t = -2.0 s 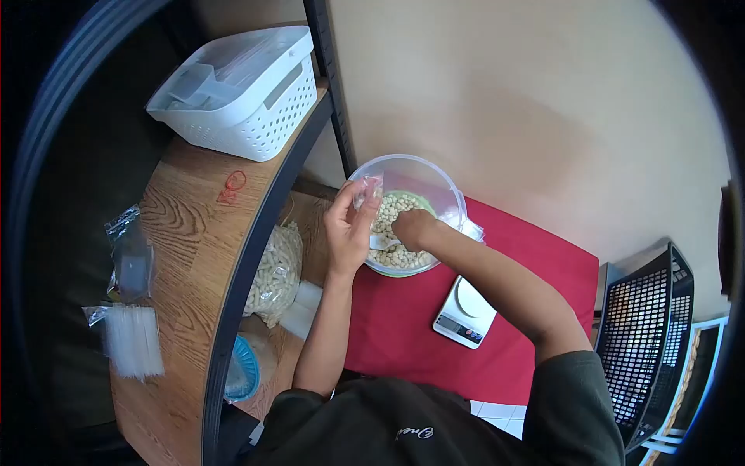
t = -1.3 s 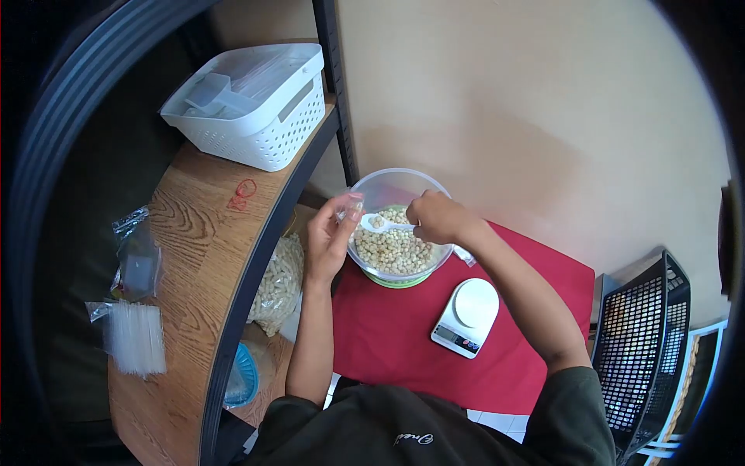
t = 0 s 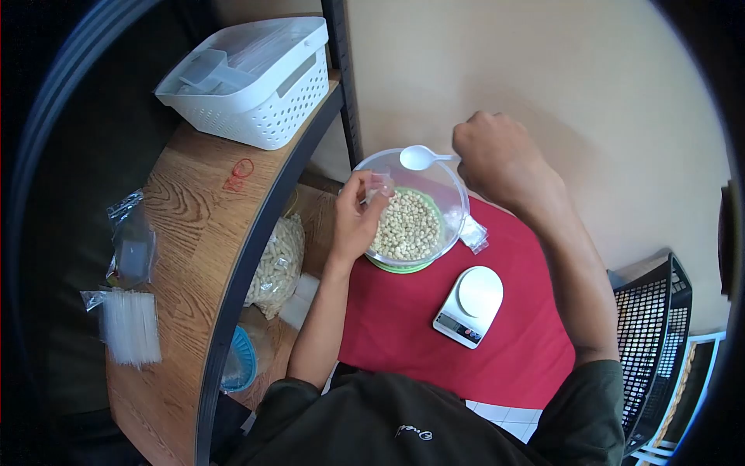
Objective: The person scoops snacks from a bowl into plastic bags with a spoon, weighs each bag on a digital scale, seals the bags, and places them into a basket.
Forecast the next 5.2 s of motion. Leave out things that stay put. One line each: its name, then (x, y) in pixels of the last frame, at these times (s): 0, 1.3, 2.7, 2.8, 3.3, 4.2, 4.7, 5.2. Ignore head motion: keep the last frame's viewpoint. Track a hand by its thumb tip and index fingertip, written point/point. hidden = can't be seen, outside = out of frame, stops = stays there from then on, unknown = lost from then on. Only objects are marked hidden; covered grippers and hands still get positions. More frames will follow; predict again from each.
white plastic spoon: (432, 157) (440, 184) (410, 224) stops
small clear zip bag: (377, 189) (374, 191) (477, 281) (507, 266) (485, 291) (477, 292) stops
left hand: (389, 190)/(383, 180) (386, 186)/(377, 168) (446, 306)/(427, 243) (423, 304)/(409, 253) (412, 315)/(417, 299) (390, 301)/(388, 297) (399, 303)/(395, 299) (488, 307)/(495, 280)
right hand: (473, 155)/(469, 156) (486, 184)/(484, 182) (510, 272)/(503, 275) (520, 267)/(518, 269) (506, 295)/(502, 293) (521, 319)/(519, 317) (515, 317)/(515, 316) (515, 318)/(514, 317)

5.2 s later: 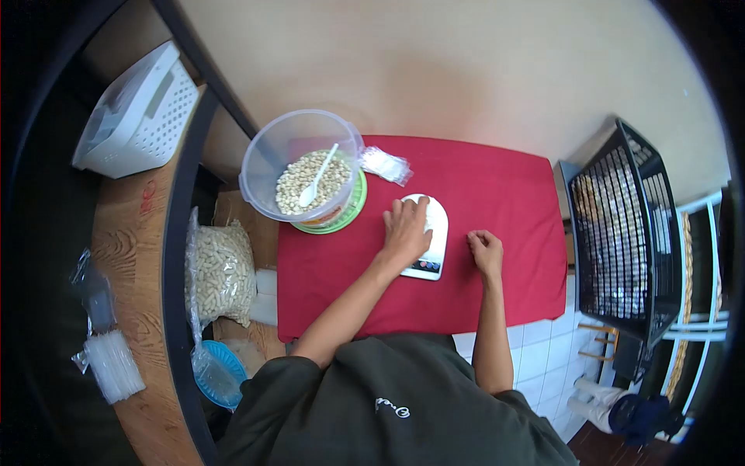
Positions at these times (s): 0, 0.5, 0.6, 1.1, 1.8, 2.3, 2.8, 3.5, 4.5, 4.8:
white plastic spoon: (317, 181) (317, 181) (313, 182) (320, 191) (297, 178) (297, 181) (298, 185) (302, 186) (302, 173) (310, 151)
small clear zip bag: (420, 222) (420, 222) (410, 225) (368, 261) (313, 260) (287, 260) (263, 254) (262, 253) (256, 223) (275, 198)
left hand: (430, 231)/(425, 201) (418, 226)/(409, 202) (419, 224)/(409, 200) (356, 266)/(357, 236) (307, 273)/(310, 239) (284, 270)/(279, 246) (248, 258)/(256, 240) (245, 255)/(252, 230) (259, 218)/(238, 201) (280, 194)/(253, 177)
right hand: (470, 234)/(470, 235) (348, 163)/(350, 149) (319, 170)/(317, 157) (321, 169)/(318, 167) (296, 160)/(296, 159) (300, 164)/(296, 160) (300, 167)/(296, 164) (301, 161)/(298, 159) (310, 146)/(309, 145) (315, 119)/(310, 118)

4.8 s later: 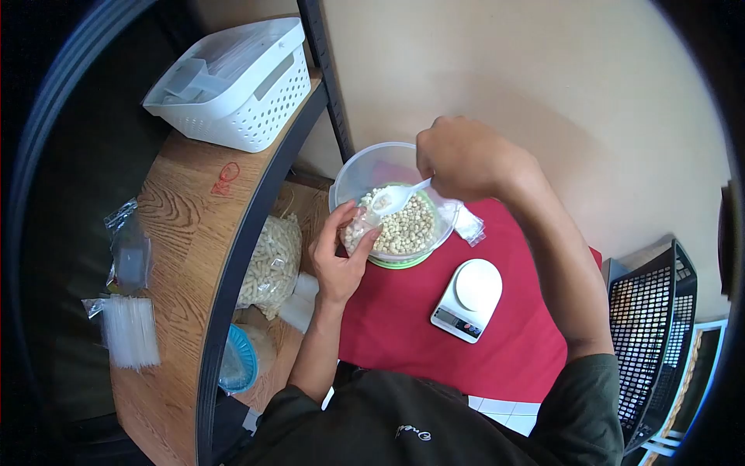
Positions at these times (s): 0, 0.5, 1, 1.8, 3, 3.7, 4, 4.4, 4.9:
white plastic spoon: (407, 192) (413, 176) (421, 203) (405, 219) stops
small clear zip bag: (361, 227) (363, 226) (377, 253) (448, 318) (482, 282) (482, 282) (484, 282) (496, 295) (488, 346)
left hand: (374, 231)/(351, 204) (373, 231)/(346, 202) (349, 239)/(377, 215) (455, 311)/(459, 310) (357, 299)/(346, 284) (356, 305)/(353, 293) (354, 304)/(349, 295) (371, 306)/(370, 299) (496, 339)/(497, 336)
right hand: (443, 180)/(436, 174) (460, 174)/(460, 177) (432, 217)/(438, 210) (467, 324)/(464, 321) (537, 341)/(551, 339) (514, 317)/(521, 313) (503, 295)/(506, 299) (505, 301)/(505, 298) (512, 357)/(513, 354)

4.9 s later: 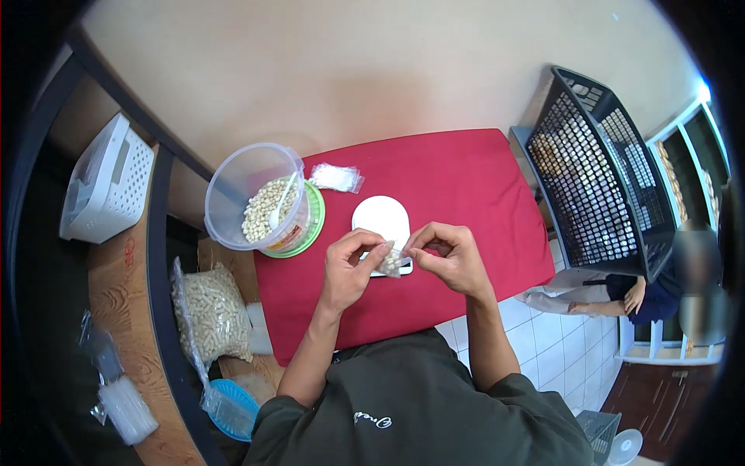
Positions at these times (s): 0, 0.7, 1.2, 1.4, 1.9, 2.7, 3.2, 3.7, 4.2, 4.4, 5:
small clear zip bag: (393, 261) (404, 283) (485, 284) (533, 251) (620, 134) hidden hidden hidden hidden hidden hidden
small clear zip bag: hidden hidden hidden hidden hidden hidden hidden (325, 172) (336, 173) (342, 162) (350, 228)
left hand: (386, 248)/(387, 245) (404, 269)/(403, 271) (494, 276)/(497, 271) (553, 241)/(559, 235) (625, 132)/(624, 132) (623, 124)/(628, 121) (426, 232)/(422, 223) (300, 318)/(296, 312) (302, 297)/(301, 290) (312, 282)/(310, 271) (346, 234)/(347, 230)
right hand: (414, 254)/(413, 251) (428, 282)/(429, 277) (515, 279)/(516, 273) (573, 256)/(572, 257) (555, 268)/(553, 268) (553, 261)/(551, 260) (469, 217)/(476, 220) (326, 181)/(327, 164) (340, 169)/(341, 163) (349, 161)/(350, 157) (365, 227)/(360, 213)

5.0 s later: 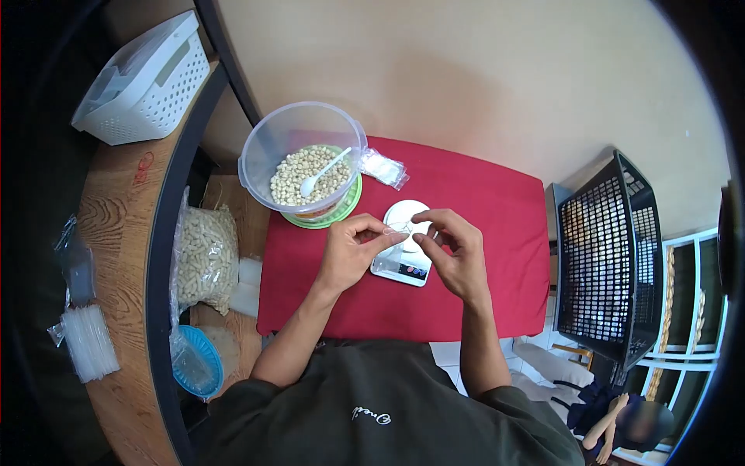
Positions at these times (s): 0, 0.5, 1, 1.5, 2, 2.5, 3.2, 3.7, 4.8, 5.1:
white plastic spoon: (321, 174) (321, 174) (321, 174) (313, 178) (313, 163) (317, 174) (313, 155) (329, 133) (297, 106) (305, 109)
small clear zip bag: (403, 232) (384, 262) (347, 262) (266, 240) (246, 212) (247, 203) (249, 176) (287, 148) (276, 147) (255, 140)
left hand: (394, 236)/(396, 232) (384, 265)/(379, 254) (353, 278)/(360, 249) (267, 242)/(278, 224) (249, 214)/(257, 199) (254, 201)/(257, 186) (264, 179)/(247, 157) (301, 158)/(287, 132) (287, 144)/(280, 128) (253, 136)/(263, 127)
right hand: (420, 237)/(421, 222) (400, 263)/(391, 255) (360, 274)/(352, 265) (322, 162)/(319, 161) (319, 153)/(323, 152) (322, 161)/(324, 161) (318, 149)/(329, 149) (340, 124)/(347, 123) (303, 88)/(304, 85) (317, 90)/(316, 86)

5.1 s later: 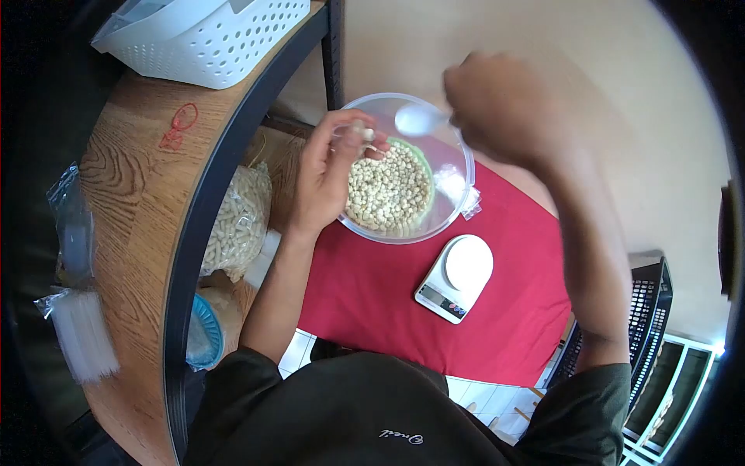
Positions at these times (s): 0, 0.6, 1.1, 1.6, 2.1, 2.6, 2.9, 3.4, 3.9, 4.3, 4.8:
white plastic spoon: (432, 119) (382, 157) (382, 155) (459, 134) (397, 136) (433, 143) (556, 154) (546, 305) (528, 335) stops
small clear zip bag: (359, 137) (342, 126) (335, 127) (369, 144) (366, 158) (386, 156) (434, 166) (469, 243) (481, 278) (482, 278) hidden
left hand: (360, 133)/(373, 122) (341, 126)/(362, 110) (336, 129)/(352, 110) (394, 154)/(384, 124) (398, 161)/(385, 130) (410, 162)/(400, 128) (449, 175)/(452, 141) (502, 292)/(507, 273) (485, 295)/(492, 259) (449, 262)/(457, 245) (483, 293)/(509, 269)
right hand: (469, 112)/(467, 104) (396, 149)/(396, 148) (401, 157)/(404, 155) (490, 142)/(492, 141) (447, 157)/(446, 157) (482, 174)/(486, 171) (586, 179)/(590, 183) (549, 319)/(549, 317) (528, 345)/(526, 344) (524, 346)/(522, 345) (521, 352)/(522, 348)

